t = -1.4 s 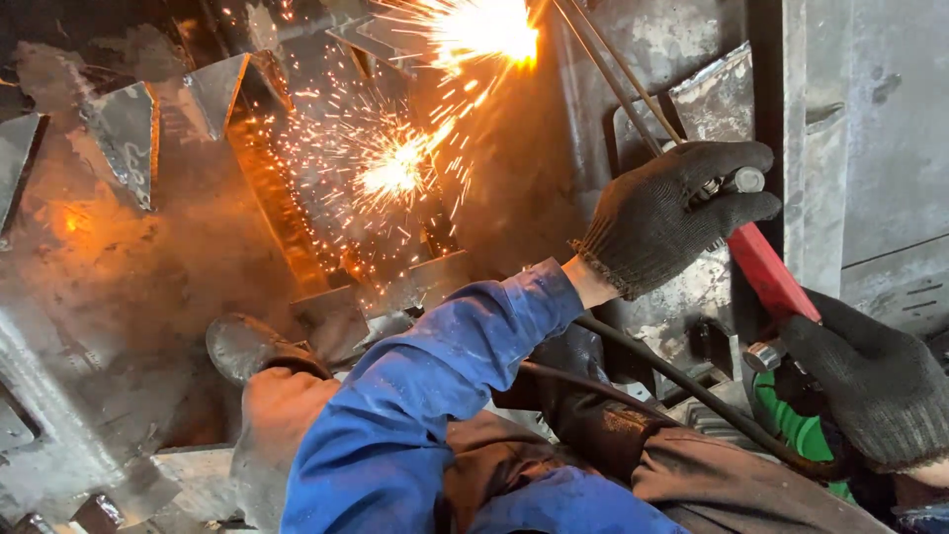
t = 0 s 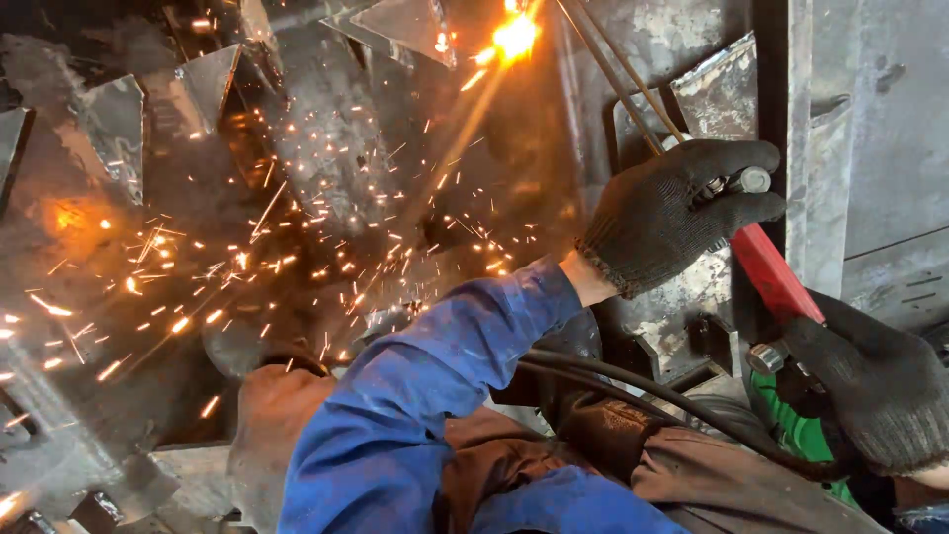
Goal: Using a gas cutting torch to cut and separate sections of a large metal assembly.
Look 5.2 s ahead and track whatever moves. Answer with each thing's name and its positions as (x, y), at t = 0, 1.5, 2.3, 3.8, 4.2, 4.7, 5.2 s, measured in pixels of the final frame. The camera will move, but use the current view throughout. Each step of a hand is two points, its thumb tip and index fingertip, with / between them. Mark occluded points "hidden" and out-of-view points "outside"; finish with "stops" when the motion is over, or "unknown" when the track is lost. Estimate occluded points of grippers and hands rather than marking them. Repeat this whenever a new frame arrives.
right hand: (792, 327)/(783, 301) (789, 323)/(779, 295) (779, 355)/(773, 319) (770, 352)/(768, 316) (774, 347)/(777, 299) (778, 353)/(768, 319) (777, 331)/(775, 293)

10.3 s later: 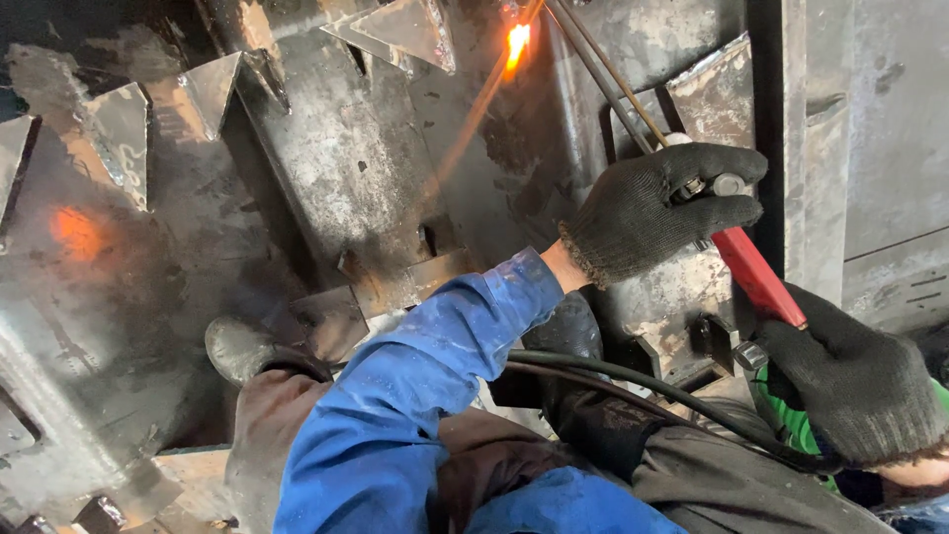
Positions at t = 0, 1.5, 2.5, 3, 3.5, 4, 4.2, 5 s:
left hand: (749, 218)/(755, 167) (741, 211)/(762, 165) (723, 264)/(701, 260) (772, 401)/(727, 363) (771, 397)/(720, 375) (700, 272)/(709, 256) (714, 239)/(709, 228) (715, 247)/(722, 239)

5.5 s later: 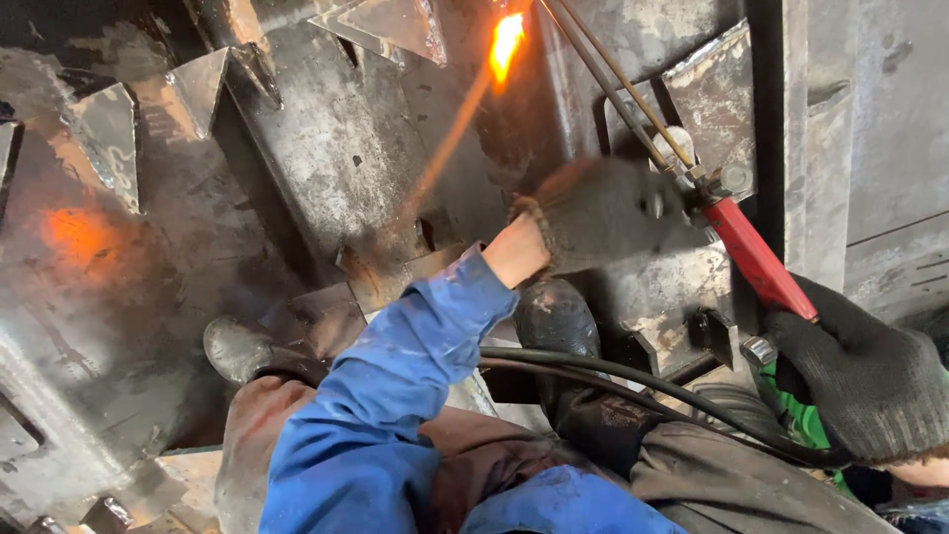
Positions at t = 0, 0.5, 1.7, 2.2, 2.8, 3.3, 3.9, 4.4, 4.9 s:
gas cutting torch with red handle: (725, 217) (732, 233) stops
left hand: (698, 245)/(668, 236) (756, 214)/(755, 153) (753, 219)/(755, 156) (754, 221)/(753, 162) stops
right hand: (775, 322)/(773, 287) (775, 327)/(779, 290) (775, 328)/(779, 286) (775, 331)/(775, 293) (775, 329)/(780, 288) (773, 332)/(774, 290) (772, 347)/(761, 307) (771, 352)/(761, 309) (761, 335)/(753, 302)

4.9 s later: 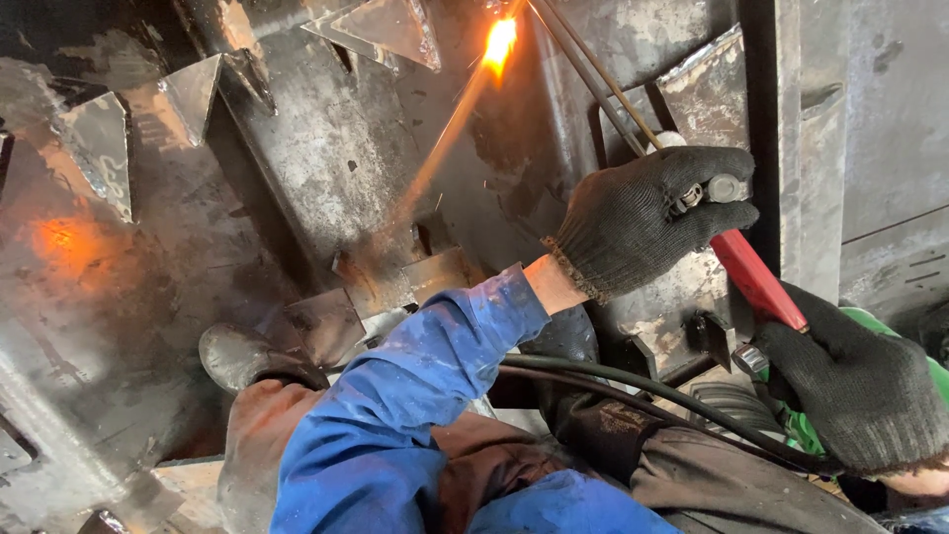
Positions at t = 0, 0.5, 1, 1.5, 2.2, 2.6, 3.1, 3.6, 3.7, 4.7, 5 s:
gas cutting torch with red handle: (725, 240) (728, 243) (728, 244) (728, 246) (733, 247) (733, 249) (734, 251) (736, 252) (736, 253) (737, 243) (725, 217)
left hand: (749, 227)/(749, 168) (751, 226)/(743, 174) (750, 227)/(742, 174) (749, 229)/(747, 166) (752, 230)/(746, 175) (752, 230)/(746, 175) (752, 237)/(753, 173) (753, 236)/(744, 182) (757, 234)/(745, 181) (755, 227)/(744, 174) (748, 191)/(735, 141)
right hand: (760, 338)/(751, 304) (770, 335)/(761, 301) (772, 337)/(762, 303) (773, 336)/(769, 300) (775, 343)/(768, 306) (770, 344)/(764, 312) (769, 352)/(774, 315) (776, 349)/(773, 316) (775, 349)/(772, 317) (784, 343)/(777, 308) (773, 304)/(761, 278)

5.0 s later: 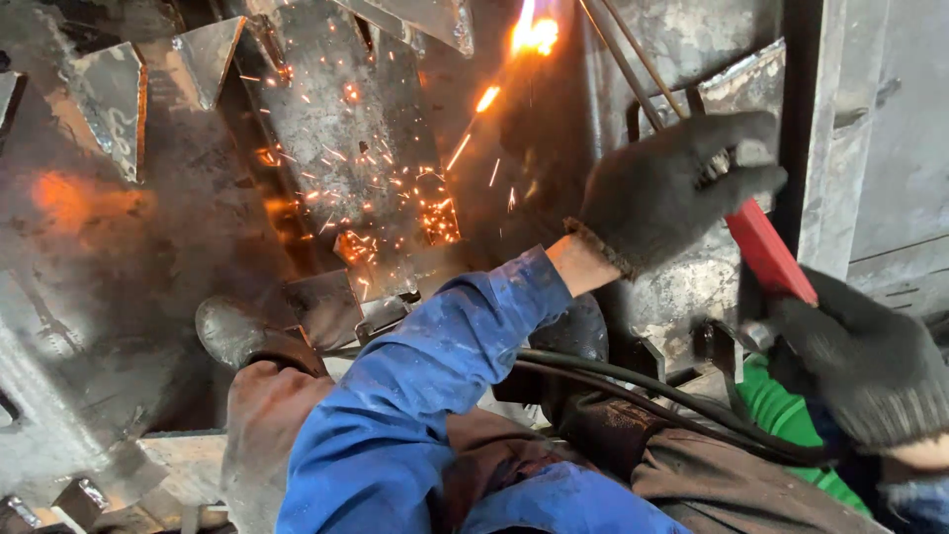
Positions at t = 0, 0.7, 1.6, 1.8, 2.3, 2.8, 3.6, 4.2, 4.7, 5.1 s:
gas cutting torch with red handle: (744, 217) (726, 152) (645, 114) (644, 111) (780, 186) (713, 134) (665, 112) (683, 106) stops
left hand: (777, 188)/(767, 139) (746, 78)/(720, 51) (666, 46)/(652, 20) (658, 41)/(645, 14) (785, 111)/(789, 92) (725, 41)/(694, 7) (685, 44)/(671, 9) (719, 26)/outside (704, 32)/outside (708, 31)/outside
right hand: (781, 306)/(769, 282) (769, 230)/(758, 215) (664, 190)/(661, 174) (679, 177)/(664, 176) (766, 155)/(749, 168) (722, 201)/(698, 188) (692, 191)/(692, 148) (698, 182)/(688, 149) (691, 181)/(684, 149) (697, 179)/(692, 141)

